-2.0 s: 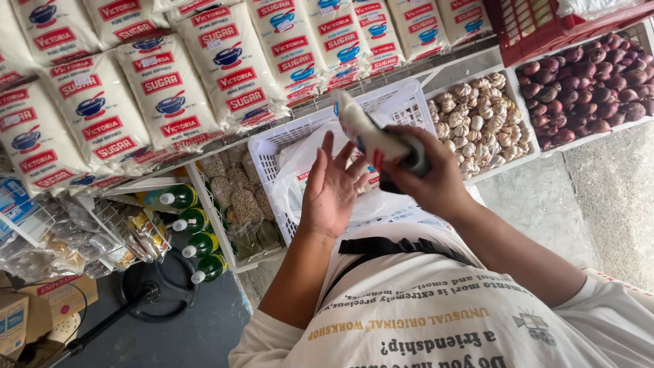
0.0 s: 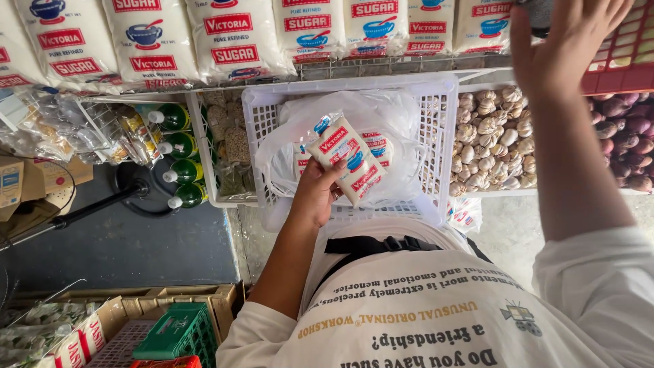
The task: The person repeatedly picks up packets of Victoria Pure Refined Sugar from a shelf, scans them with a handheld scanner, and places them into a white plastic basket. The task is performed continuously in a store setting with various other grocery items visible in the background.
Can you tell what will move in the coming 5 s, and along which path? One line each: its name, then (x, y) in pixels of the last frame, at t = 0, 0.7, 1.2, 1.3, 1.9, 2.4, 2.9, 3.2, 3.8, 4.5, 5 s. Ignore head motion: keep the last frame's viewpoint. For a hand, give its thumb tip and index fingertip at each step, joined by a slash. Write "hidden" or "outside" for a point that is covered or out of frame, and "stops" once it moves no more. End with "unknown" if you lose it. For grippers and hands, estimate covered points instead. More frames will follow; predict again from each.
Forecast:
small Victoria sugar packet: (345, 157) (351, 174) (321, 170) (321, 169) (310, 165) (294, 157) stops
small Victoria sugar packet: (375, 20) (375, 20) (375, 20) (375, 20) (375, 20) (375, 20) (375, 20) (375, 20) outside (381, 100) (349, 131)
left hand: (344, 163)/(338, 152) (348, 172)/(340, 163) (321, 177)/(315, 166) (318, 175)/(316, 166) (297, 143)/(311, 149) (330, 146)/(343, 147) (332, 75)/(360, 59) (334, 43)/(357, 38) (346, 50)/(363, 52) (368, 101)/(385, 88) (320, 116)/(354, 117)

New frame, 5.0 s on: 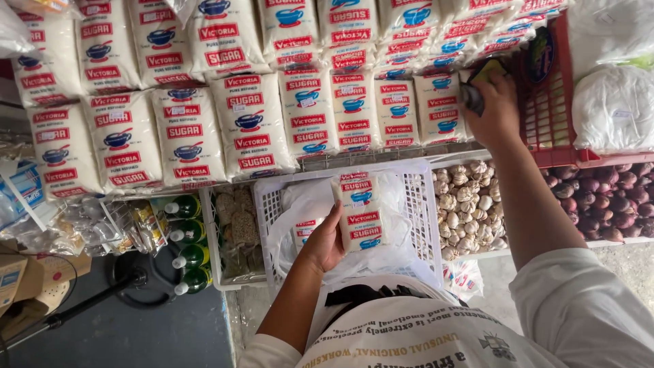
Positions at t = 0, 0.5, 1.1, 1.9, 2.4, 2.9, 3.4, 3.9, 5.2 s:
black and yellow cloth: (482, 86) (428, 156) (334, 236) (383, 251) (363, 259) (365, 230) (317, 271) (398, 238) (489, 102)
small Victoria sugar packet: (361, 212) (356, 213) (338, 205) (347, 223) (341, 229) (358, 255) (345, 224) (332, 231) (347, 235)
left hand: (335, 201)/(357, 199) (325, 202)/(359, 197) (299, 211)/(344, 207) (332, 224)/(346, 202) (321, 233)/(328, 200) (315, 228)/(357, 222) (296, 217)/(346, 220) (291, 218)/(336, 202) (323, 222)/(344, 202)
right hand: (461, 110)/(476, 82) (422, 164)/(422, 149) (341, 278)/(322, 256) (366, 247)/(362, 238) (348, 275)/(356, 244) (355, 248)/(351, 213) (333, 305)/(320, 288) (387, 239)/(387, 229) (372, 225)/(361, 207)

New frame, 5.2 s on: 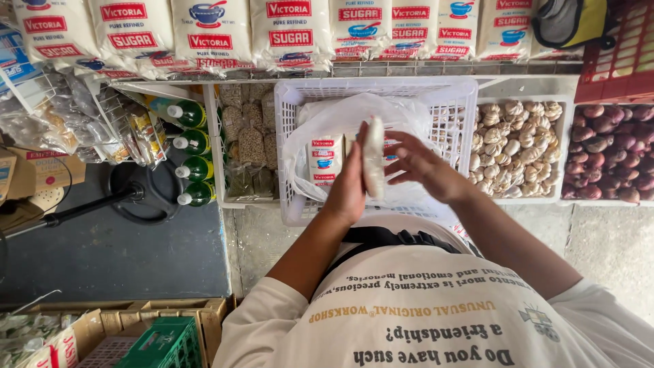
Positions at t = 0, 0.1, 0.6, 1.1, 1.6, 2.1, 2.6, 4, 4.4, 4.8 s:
black and yellow cloth: (570, 20) (570, 20) (570, 20) (570, 20) (570, 20) (570, 20) (570, 20) outside outside (495, 17)
small Victoria sugar packet: (374, 157) (387, 160) (374, 166) (360, 148) (358, 149) (359, 160) (359, 160) hidden hidden hidden
small Victoria sugar packet: (411, 20) (411, 20) (411, 20) (411, 20) (411, 20) (411, 20) (411, 20) (394, 103) (400, 105) (429, 113)
left hand: (350, 139)/(373, 122) (368, 147)/(386, 130) (360, 170)/(360, 162) (361, 158)/(358, 149) (353, 154)/(353, 149) (367, 121)/(378, 120) (382, 37)/(392, 40) (383, 96)/(389, 88) (386, 101)/(393, 91) (396, 81)/(429, 85)
right hand: (403, 149)/(390, 131) (393, 158)/(383, 142) (378, 157)/(371, 158) (362, 152)/(372, 135) (365, 159)/(378, 140) (385, 142)/(380, 132) (421, 4)/outside (527, 9)/outside (533, 11)/outside (499, 45)/(514, 5)

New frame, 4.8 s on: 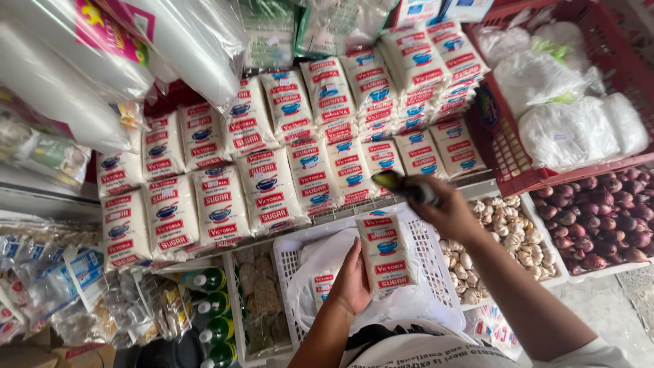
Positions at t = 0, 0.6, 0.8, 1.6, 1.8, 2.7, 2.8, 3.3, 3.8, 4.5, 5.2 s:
black and yellow cloth: (406, 186) (377, 232) (375, 253) (414, 310) (422, 295) (369, 231) (366, 237) (382, 326) (399, 317) (400, 324) (397, 309)
small Victoria sugar packet: (386, 254) (388, 281) (388, 234) (389, 261) (391, 254) (388, 273) (384, 279) (356, 258) (375, 269) (376, 288) hidden
white plastic bag: (353, 281) (353, 281) (353, 281) (353, 281) (353, 281) (353, 281) (353, 281) (353, 281) (353, 281) (353, 281) (359, 267)
left hand: (356, 239)/(382, 234) (342, 240)/(389, 230) (334, 236)/(381, 231) (365, 254)/(381, 233) (367, 255)/(360, 231) (358, 250)/(389, 242) (355, 249)/(384, 241) (327, 247)/(357, 228) (355, 267)/(364, 243) (374, 297)/(370, 283) (372, 281)/(370, 273)
right hand: (412, 202)/(409, 181) (373, 263)/(366, 239) (372, 295)/(366, 270) (419, 288)/(400, 284) (409, 290)/(408, 276) (367, 259)/(361, 235) (362, 269)/(357, 247) (378, 337)/(384, 314) (381, 316)/(383, 270) (401, 296)/(392, 308) (403, 288)/(404, 289)

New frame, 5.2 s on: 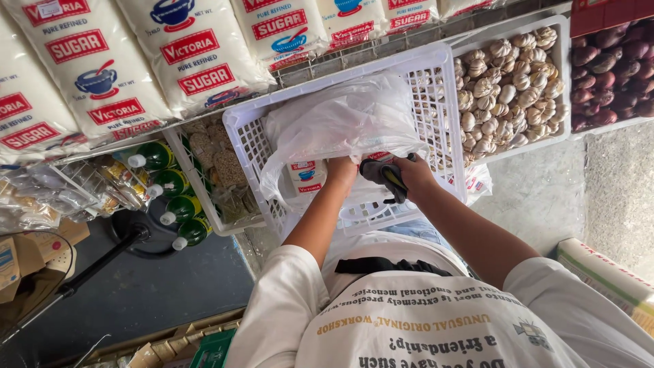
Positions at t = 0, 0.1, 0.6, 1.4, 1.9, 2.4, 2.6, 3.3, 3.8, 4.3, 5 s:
black and yellow cloth: (384, 176) (385, 177) (386, 182) (413, 97) (380, 39) (383, 41) (382, 49) (400, 67) (433, 150) (500, 55) (350, 162)
small Victoria sugar packet: (354, 1) (354, 1) (354, 1) (354, 1) (354, 1) (354, 1) outside (368, 13) (396, 123) (383, 150) (364, 127)
white plastic bag: (345, 138) (345, 138) (343, 135) (338, 155) stops
left hand: (358, 149)/(356, 138) (358, 149)/(353, 138) (358, 147)/(352, 144) (324, 71)/(325, 44) (312, 58)/(314, 52) (325, 53)/(328, 46) (324, 50)/(333, 46) (336, 59)/(342, 59) (357, 94)/(398, 88) (344, 122)/(383, 114) (291, 115)/(361, 110)
right hand: (395, 157)/(396, 155) (395, 156)/(398, 156) (391, 163)/(395, 164) (433, 55)/(412, 68) outside (367, 13)/(377, 17) (364, 35)/(380, 18) (387, 25)/(379, 20) (420, 122)/(401, 111) (550, 45)/(523, 16) (351, 208)/(334, 179)

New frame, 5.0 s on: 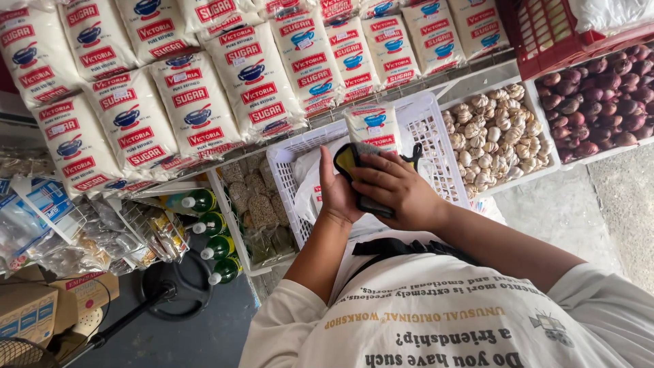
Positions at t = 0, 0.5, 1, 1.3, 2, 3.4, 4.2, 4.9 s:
black and yellow cloth: (366, 174) (415, 192) (407, 191) (405, 186) (402, 136) (477, 7) (487, 20) hidden
small Victoria sugar packet: (375, 138) (369, 138) (378, 145) (385, 144) (396, 168) (366, 155) (385, 146) (359, 205)
left hand: (320, 149)/(371, 143) (348, 143)/(364, 128) (361, 150)/(363, 135) (364, 158)/(362, 132) (350, 155)/(385, 139) (329, 169)/(351, 154) (357, 156)/(369, 136) (342, 200)/(348, 195)
right hand: (369, 211)/(356, 185) (407, 189)/(402, 180) (400, 174)/(395, 159) (397, 187)/(401, 160) (405, 137)/(403, 104) (470, 24)/outside (384, 156)/(375, 138) (363, 187)/(357, 193)

